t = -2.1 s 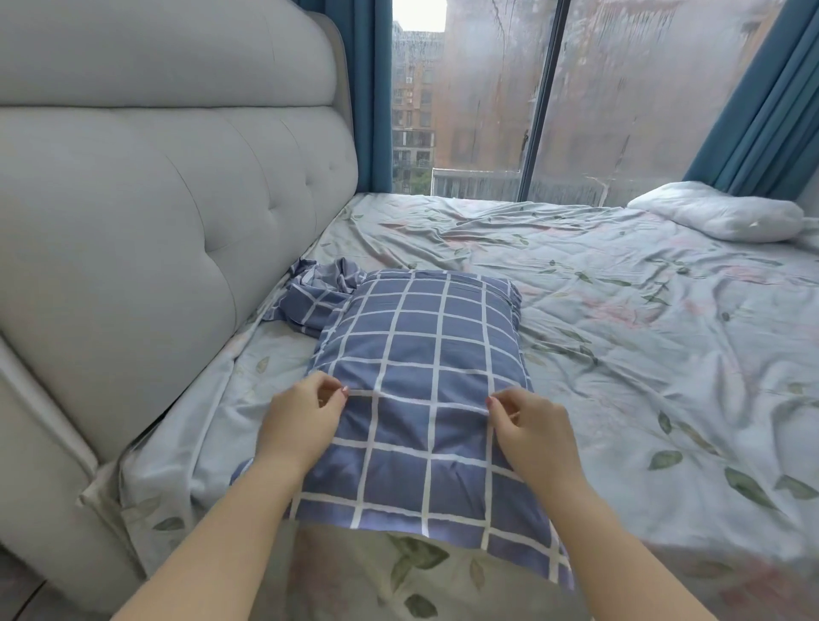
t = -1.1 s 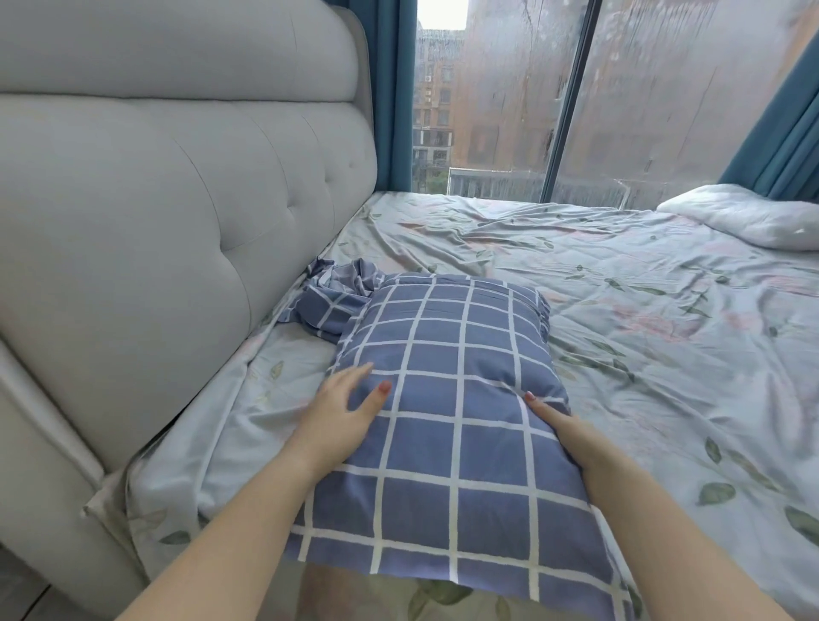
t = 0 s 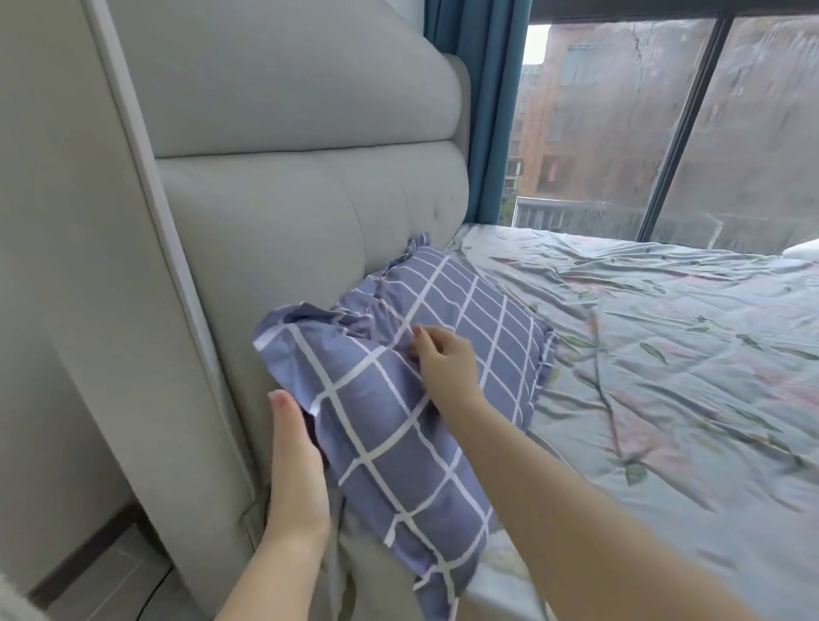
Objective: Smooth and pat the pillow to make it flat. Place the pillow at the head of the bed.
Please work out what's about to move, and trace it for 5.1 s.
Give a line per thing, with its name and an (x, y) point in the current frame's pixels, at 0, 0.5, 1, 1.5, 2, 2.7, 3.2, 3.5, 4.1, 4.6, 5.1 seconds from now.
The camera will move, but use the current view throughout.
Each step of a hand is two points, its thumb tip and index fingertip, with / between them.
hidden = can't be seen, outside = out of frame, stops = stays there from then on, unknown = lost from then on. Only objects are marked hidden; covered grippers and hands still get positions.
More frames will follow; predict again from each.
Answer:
blue checked pillow: (416, 384) (427, 366) (428, 347) (435, 336) (434, 348) (515, 411) (548, 455) (542, 441) (538, 434) (433, 396) (420, 399)
crumpled blue checked pillowcase: hidden hidden hidden hidden (531, 395) (721, 371) (799, 446) outside (771, 474) (677, 464) (648, 451)
left hand: (264, 383)/(323, 357) (378, 373)/(353, 353) (384, 376)/(345, 365) (394, 359)/(327, 350) (411, 382)/(340, 358) (378, 404)/(348, 401) (445, 442)/(403, 391) (556, 453)/(494, 385) (522, 397)/(460, 398) (430, 358)/(377, 352) (497, 376)/(467, 361)
right hand: (421, 331)/(410, 349) (500, 380)/(491, 406) (515, 375)/(497, 381) (567, 352)/(526, 378) (527, 414)/(534, 417) (794, 353)/(796, 355) (773, 374)/outside (706, 460)/(714, 468) (760, 412)/(664, 425) (681, 445)/(677, 465) (611, 463)/(628, 455)

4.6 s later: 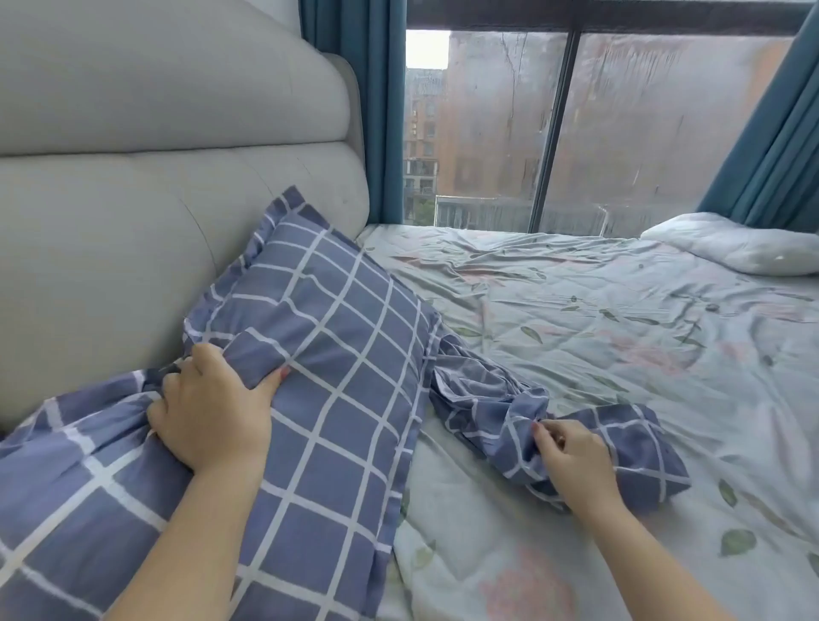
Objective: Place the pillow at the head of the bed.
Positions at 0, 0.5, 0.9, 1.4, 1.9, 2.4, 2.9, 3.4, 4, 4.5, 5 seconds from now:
blue checked pillow: (288, 410) (275, 415) (278, 413) (277, 420) (287, 417) (308, 369) (291, 376) (262, 361) (255, 370) (253, 378) (244, 386)
crumpled blue checked pillowcase: (544, 435) (528, 425) (563, 390) (564, 435) stops
left hand: (283, 370)/(217, 372) (356, 380)/(327, 368) (369, 409)/(344, 399) (318, 462)/(295, 429) (186, 424)/(128, 455) (246, 369)/(204, 374) (204, 370)/(174, 354) (179, 364)/(161, 345) (149, 377)/(58, 385) (129, 392)/(23, 391) (351, 471)/(369, 450)
right hand: (533, 419)/(535, 437) (486, 445)/(501, 434) (602, 357)/(600, 381) (454, 436)/(449, 450) (366, 427)/(370, 433) (398, 381)/(405, 366) (346, 389)/(350, 388) (324, 382)/(322, 374) (341, 410)/(345, 411) (313, 471)/(314, 452) (414, 433)/(399, 438)

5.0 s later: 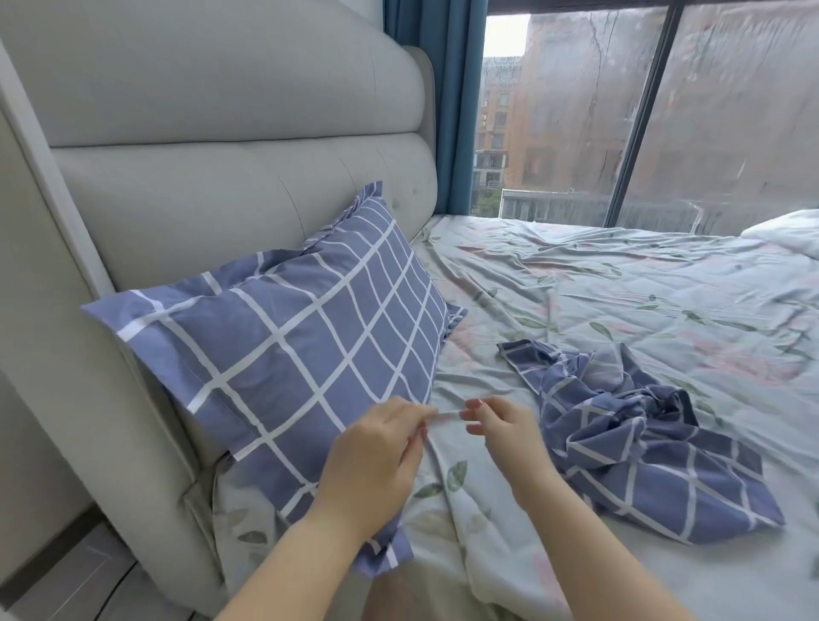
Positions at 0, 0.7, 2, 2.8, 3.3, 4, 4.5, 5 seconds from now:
blue checked pillow: (333, 343) (330, 345) (335, 343) (327, 337) (326, 323) (344, 318) (344, 312) (350, 295)
left hand: (420, 428)/(437, 413) (381, 532)/(363, 570) (315, 514)/(318, 529) (423, 419)/(437, 415) (373, 343)/(400, 344) (405, 327)/(421, 324) (404, 322)/(419, 323) (411, 299)/(413, 314)
right hand: (477, 407)/(463, 410) (446, 471)/(426, 473) (409, 428)/(383, 452) (481, 399)/(435, 426) (472, 335)/(441, 355) (471, 294)/(451, 325) (450, 267)/(418, 293) (472, 278)/(443, 281)

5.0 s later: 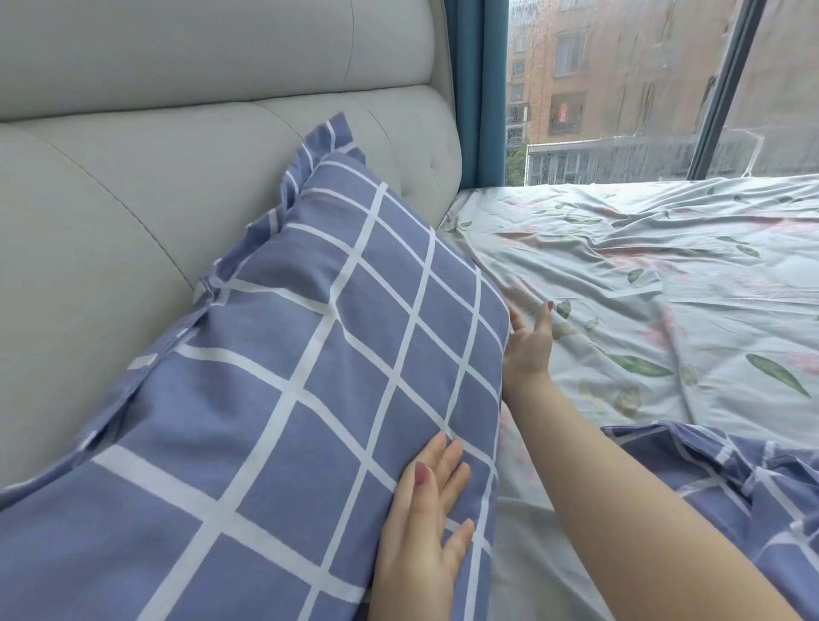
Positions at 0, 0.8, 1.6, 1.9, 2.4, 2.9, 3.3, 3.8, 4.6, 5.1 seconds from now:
blue checked pillow: (333, 378) (333, 407) (329, 405) (333, 403) (353, 413) (175, 540) (222, 519) (236, 512) (339, 406) (359, 402)
left hand: (443, 484)/(448, 432) (427, 464)/(456, 434) (428, 461)/(456, 435) (428, 453)/(452, 434) (429, 458)/(459, 438) (334, 574)/(306, 509) outside outside (210, 365)/(200, 308) (200, 350)/(212, 309)
right hand: (540, 304)/(490, 308) (494, 339)/(448, 381) (498, 329)/(451, 359) (511, 328)/(452, 357) (505, 323)/(496, 348) (359, 263)/(337, 250) (255, 315)/(211, 304) (184, 308)/(231, 346) (311, 226)/(310, 245) (327, 227)/(337, 249)

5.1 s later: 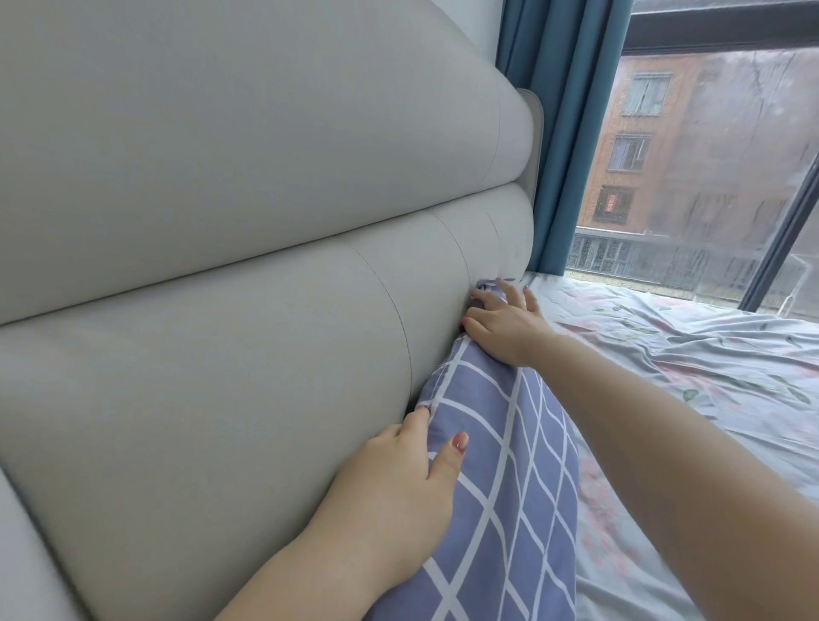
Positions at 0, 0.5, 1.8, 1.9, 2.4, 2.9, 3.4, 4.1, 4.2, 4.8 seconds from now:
blue checked pillow: (499, 467) (499, 473) outside outside (482, 531) (496, 457) (482, 449) (467, 450) (461, 462) (476, 487)
left hand: (460, 420)/(433, 382) (454, 420)/(436, 374) outside outside/(262, 620) (480, 421)/(457, 397) (510, 294)/(486, 298) (519, 267)/(496, 279) (502, 254)/(497, 267) (489, 264)/(486, 283) (494, 314)/(489, 326)
right hand: (469, 316)/(466, 331) (466, 313)/(469, 312) (452, 523)/(425, 461) (497, 515)/(468, 468) (544, 362)/(530, 345) (511, 337)/(498, 327) (521, 348)/(522, 323) (516, 374)/(515, 344) (510, 389)/(512, 355) (477, 463)/(481, 409)

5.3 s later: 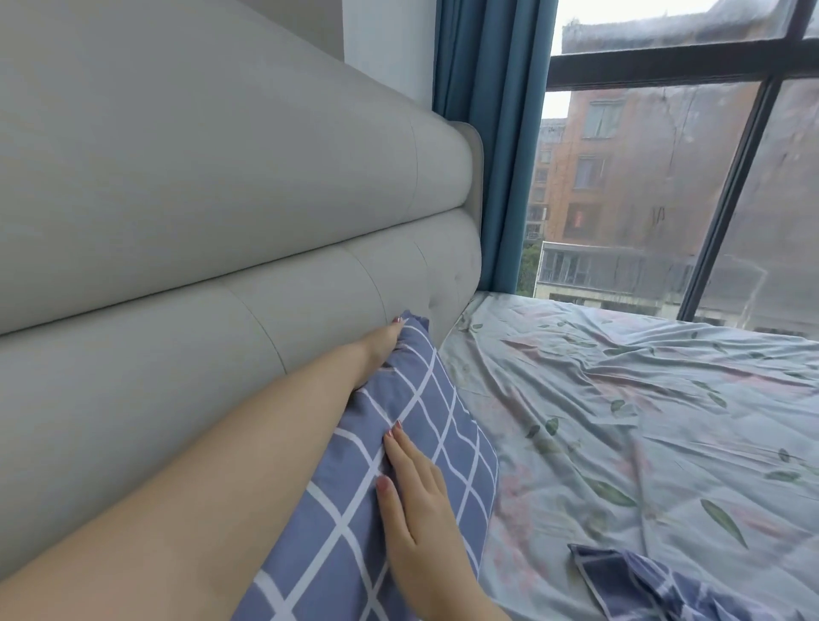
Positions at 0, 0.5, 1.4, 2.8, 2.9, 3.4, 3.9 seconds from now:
blue checked pillow: (384, 480) (341, 560) outside stops
crumpled blue checked pillowcase: (659, 592) (659, 592) (659, 592) (517, 525) (475, 510) (116, 594) outside
left hand: (406, 321)/(416, 344) (309, 438)/(316, 455) outside unknown
right hand: (375, 472)/(382, 426) (290, 521)/(322, 457) outside unknown

